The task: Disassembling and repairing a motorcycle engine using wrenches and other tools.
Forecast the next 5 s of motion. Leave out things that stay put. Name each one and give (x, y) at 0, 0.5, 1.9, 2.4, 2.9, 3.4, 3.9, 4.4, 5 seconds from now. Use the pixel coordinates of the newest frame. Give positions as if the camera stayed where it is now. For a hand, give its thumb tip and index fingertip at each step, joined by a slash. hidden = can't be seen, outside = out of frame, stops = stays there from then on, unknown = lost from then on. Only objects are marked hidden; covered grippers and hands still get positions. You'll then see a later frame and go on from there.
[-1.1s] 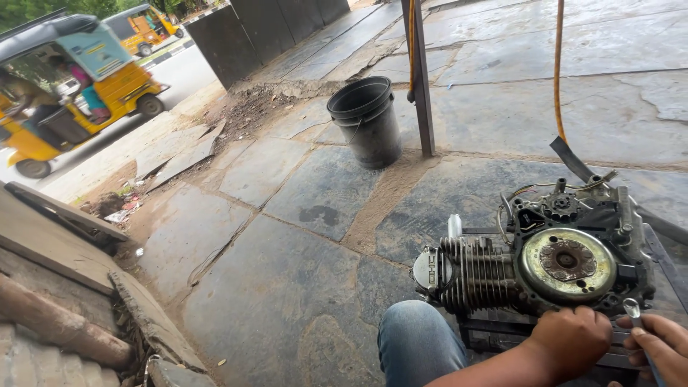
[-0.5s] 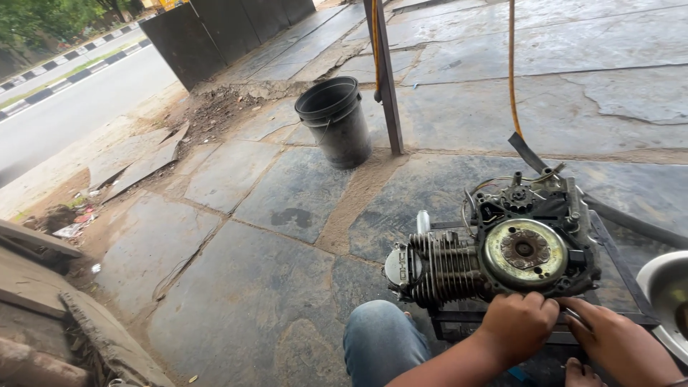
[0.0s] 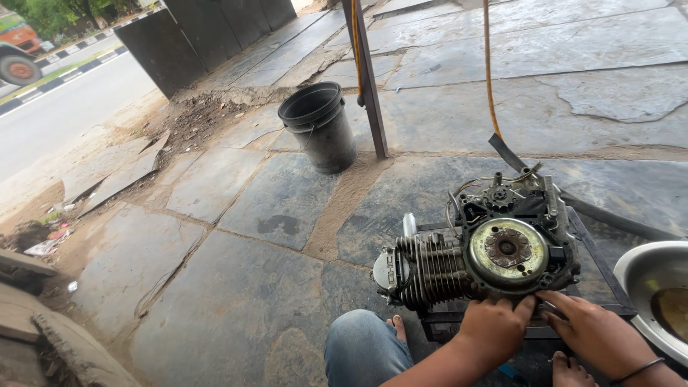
silver ring wrench: (553, 310) (524, 349) (480, 311) (471, 294) (480, 303) (489, 326) (588, 289) (667, 341) hidden
left hand: (519, 323)/(529, 295) (518, 336)/(529, 296) (459, 320)/(450, 320) (445, 280)/(444, 278) (442, 293)/(450, 294) (458, 345)/(462, 344) outside (527, 384)/(527, 349) (527, 353)/(530, 301)
right hand: (548, 318)/(545, 289) (527, 324)/(524, 318) (515, 299)/(501, 307) (513, 295)/(502, 310) (521, 302)/(505, 313) (516, 313)/(504, 319) (587, 283)/(564, 288) (547, 299)/(572, 311) (546, 310)/(555, 314)

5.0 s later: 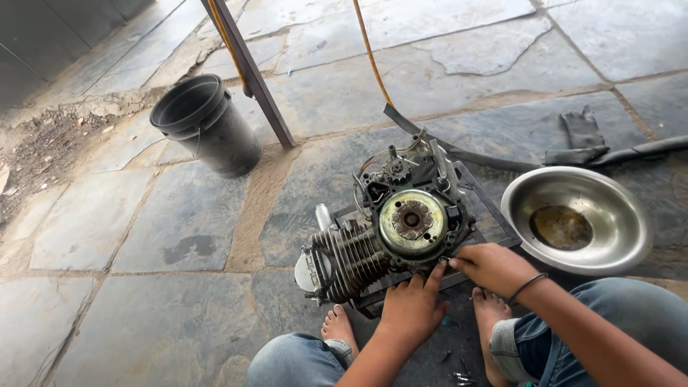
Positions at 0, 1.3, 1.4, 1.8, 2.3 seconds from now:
silver ring wrench: hidden (543, 292) (539, 292) (448, 314) (458, 296)
left hand: (445, 308)/(439, 261) (439, 305)/(425, 259) (437, 305)/(423, 258) (431, 296)/(432, 253) (443, 295)/(439, 251)
right hand: (453, 264)/(462, 265) (435, 259)/(446, 259) (434, 260)/(446, 262) (442, 283)/(440, 291) (451, 283)/(444, 282)

